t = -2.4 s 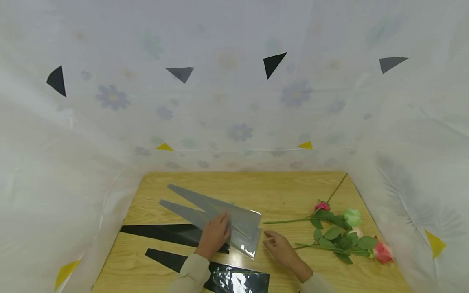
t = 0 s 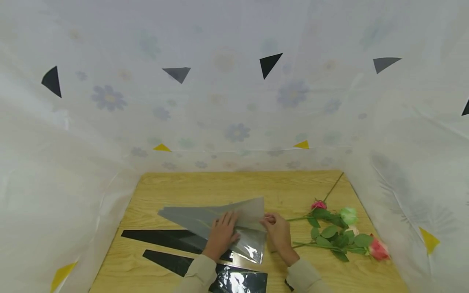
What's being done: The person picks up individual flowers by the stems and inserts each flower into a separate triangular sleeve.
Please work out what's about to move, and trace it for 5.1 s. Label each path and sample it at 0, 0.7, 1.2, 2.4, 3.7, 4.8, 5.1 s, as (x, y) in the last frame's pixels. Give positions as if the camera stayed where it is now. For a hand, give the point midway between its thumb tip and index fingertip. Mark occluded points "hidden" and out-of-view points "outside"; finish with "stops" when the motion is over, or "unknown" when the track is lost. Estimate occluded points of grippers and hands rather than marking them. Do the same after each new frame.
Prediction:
translucent gray triangular sleeve: (224, 216) (224, 219) (227, 220) (230, 225) (231, 230) stops
right hand: (264, 219) (264, 225) (269, 222) (274, 222) (270, 224) (265, 229) (270, 223)

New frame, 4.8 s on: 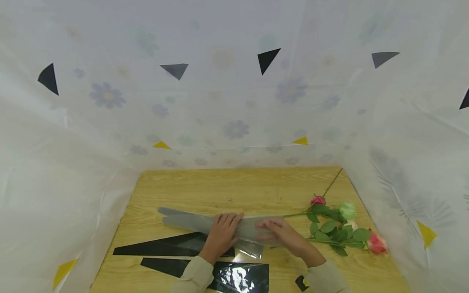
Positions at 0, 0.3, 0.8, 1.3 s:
right hand: (264, 225) (269, 219) (311, 229) (343, 244)

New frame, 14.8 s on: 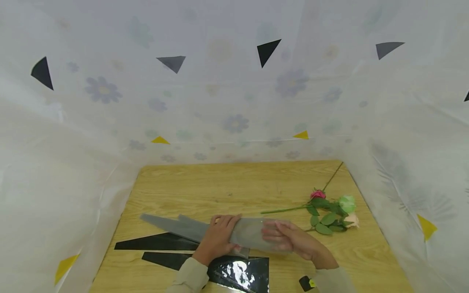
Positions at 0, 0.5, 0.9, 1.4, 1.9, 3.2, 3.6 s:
translucent gray triangular sleeve: (243, 232) (242, 233) (239, 236) (237, 236) (234, 234) (230, 230) hidden
left hand: (243, 231) (248, 232) (249, 234) (252, 235) (246, 229) (243, 227) unknown
right hand: (274, 224) (269, 230) (268, 230) (270, 224) (271, 219) (317, 229) unknown

